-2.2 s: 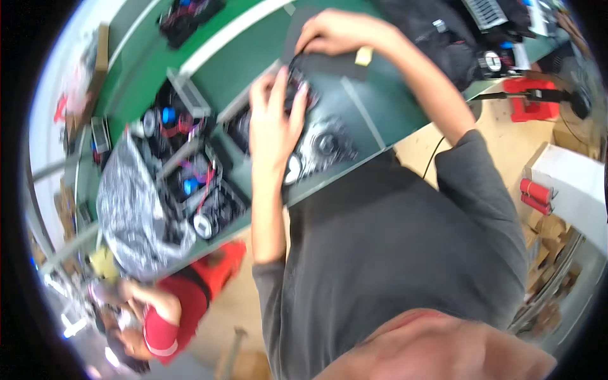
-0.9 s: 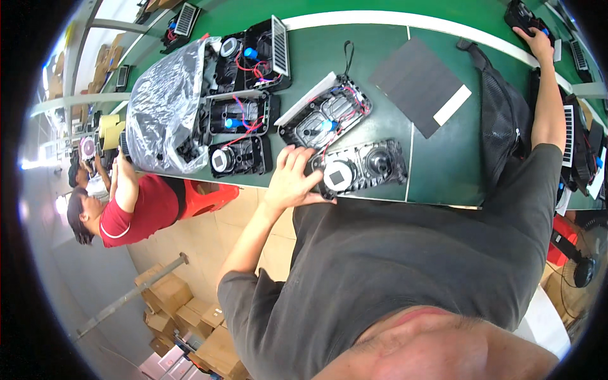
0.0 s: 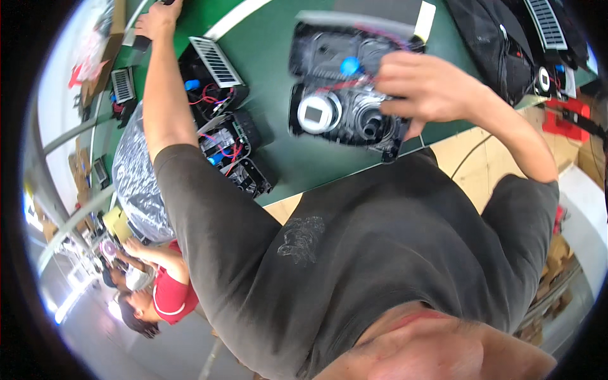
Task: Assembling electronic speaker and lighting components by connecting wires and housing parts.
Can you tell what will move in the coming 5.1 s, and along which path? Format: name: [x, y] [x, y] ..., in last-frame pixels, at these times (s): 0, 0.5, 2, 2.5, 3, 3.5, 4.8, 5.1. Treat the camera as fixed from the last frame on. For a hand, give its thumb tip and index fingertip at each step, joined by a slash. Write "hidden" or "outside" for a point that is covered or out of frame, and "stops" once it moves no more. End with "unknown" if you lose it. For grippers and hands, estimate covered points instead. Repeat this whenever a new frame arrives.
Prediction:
open black speaker housing: [145, 33] [188, 29] hidden hidden hidden hidden hidden hidden
open black speaker housing: [351, 85] [352, 136] [351, 138] [351, 142] [355, 144] [354, 143] [348, 128] [335, 118]
left hand: outside/[156, 4] [310, 120]/[278, 82] [342, 129]/[333, 111] [343, 79]/[342, 62] [365, 79]/[373, 61] [349, 96]/[343, 86] [391, 201]/[389, 145] [362, 165]/[324, 115]
right hand: [414, 127]/[396, 103] [417, 158]/[392, 136] [372, 83]/[376, 64] [363, 88]/[361, 69] [365, 89]/[368, 79] [362, 128]/[366, 80] [416, 62]/[422, 48] [414, 63]/[419, 49]

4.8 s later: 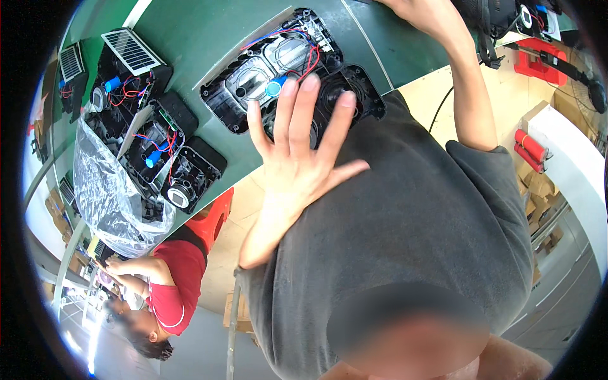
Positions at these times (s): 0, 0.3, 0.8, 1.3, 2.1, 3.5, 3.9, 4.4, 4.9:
open black speaker housing: [293, 81] [278, 72] [277, 72] [279, 77] [279, 78] [286, 71] [289, 61] [272, 72] [272, 72]
black wrist strap: hidden hidden hidden hidden hidden hidden [149, 180] [123, 200] [318, 13]
black foam tape strip: hidden hidden outside [286, 42] hidden hidden hidden hidden hidden
left hand: [364, 161]/[348, 93] [320, 123]/[257, 71] [301, 82]/[258, 56] [271, 40]/[277, 36] [282, 40]/[279, 29] [302, 43]/[297, 50] [136, 178]/[133, 179] [126, 178]/[122, 180] [308, 57]/[303, 36]
right hand: outside outside outside [301, 40]/[279, 28] [308, 31]/[298, 20] [319, 26]/[311, 9] [342, 9]/outside [253, 129]/[195, 98] [324, 9]/outside

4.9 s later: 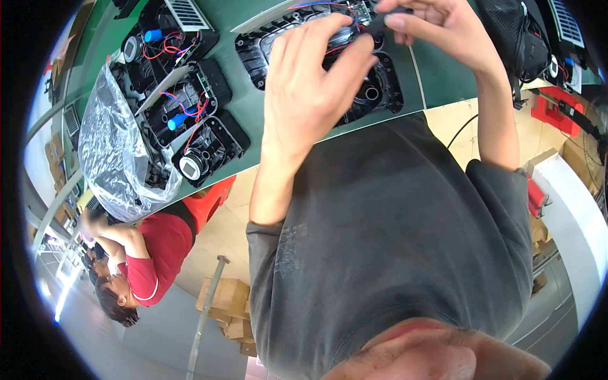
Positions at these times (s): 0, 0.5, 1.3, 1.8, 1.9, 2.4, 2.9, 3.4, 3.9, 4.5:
open black speaker housing: [321, 65] [323, 63] [324, 59] [322, 61] [325, 59] [323, 60] [323, 57] [323, 60] [325, 62] [331, 76]
black wrist strap: [380, 23] [350, 1] outside [381, 0] outside outside outside outside outside outside
left hand: [362, 60]/[367, 39] [358, 28]/[357, 7] [349, 15]/outside [348, 14]/[344, 5] [347, 14]/[343, 5] [343, 12]/[336, 7] [343, 13]/[343, 6] [373, 39]/outside [332, 122]/[293, 91] [345, 151]/[324, 130]
right hand: [389, 21]/[377, 9] outside outside outside outside outside outside outside outside unknown

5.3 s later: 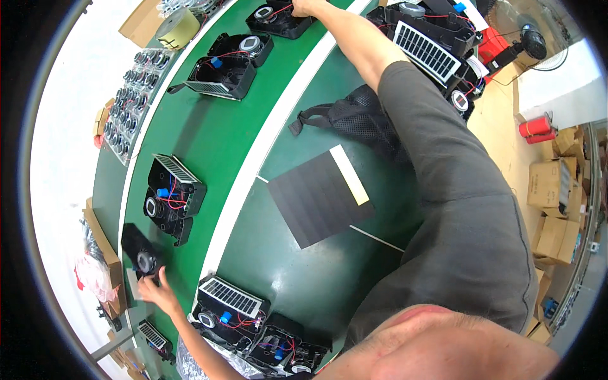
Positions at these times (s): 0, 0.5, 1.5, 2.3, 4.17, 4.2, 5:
open black speaker housing: [143, 253] [152, 246] [194, 313] hidden hidden hidden hidden
open black speaker housing: [280, 16] [358, 108] [340, 295] [346, 301] stops
left hand: [160, 270]/[151, 278] [175, 253]/[160, 250] [384, 304]/[327, 302] [328, 279]/[318, 266] [348, 284]/[343, 284] stops
right hand: [297, 9]/[297, 3] [385, 63]/[386, 53] [365, 220]/[342, 198] [334, 264]/[326, 261] [376, 203]/[373, 201] [377, 209]/[375, 207] [350, 282]/[342, 283]

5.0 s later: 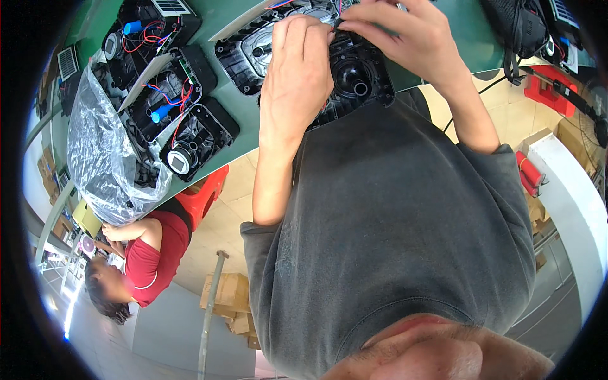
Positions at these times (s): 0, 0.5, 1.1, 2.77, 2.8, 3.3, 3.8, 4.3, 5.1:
open black speaker housing: [306, 59] [307, 63] [312, 62] [316, 58] [317, 59] [316, 61] [324, 54] [320, 59] [311, 45]
black wrist strap: hidden hidden hidden hidden hidden hidden hidden [140, 149] [393, 51]
black foam tape strip: [339, 24] [344, 28] [354, 29] [354, 25] [354, 24] hidden hidden hidden hidden
left hand: [324, 41]/[329, 28] [333, 37]/[331, 28] [349, 38]/[344, 24] [345, 40]/[351, 31] [345, 40]/[352, 32] [346, 36]/[349, 26] [147, 127]/[137, 124] [116, 160]/[117, 163] [368, 87]/[384, 71]
right hand: [350, 22]/[344, 6] [354, 27]/[348, 16] [363, 25]/[361, 16] [381, 36]/[382, 28] [382, 36]/[383, 30] [393, 33]/[383, 17] [383, 38]/[372, 25] [382, 27]/[377, 3] [395, 58]/[373, 44]

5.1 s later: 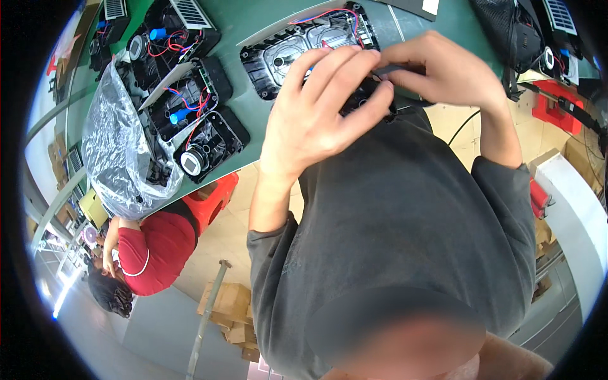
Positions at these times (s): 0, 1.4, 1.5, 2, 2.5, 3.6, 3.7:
black wrist strap: [389, 70] [343, 11] [359, 12] [359, 3] [360, 2] outside outside
left hand: [367, 104]/[379, 89] [339, 35]/[342, 19] [344, 32]/[343, 22] [342, 31]/[340, 17] [336, 33]/[337, 18] [325, 142]/[301, 87] [312, 165]/[285, 115]
right hand: [392, 77]/[372, 64] [385, 22]/outside [380, 9]/outside [372, 3]/outside [373, 4]/outside outside outside

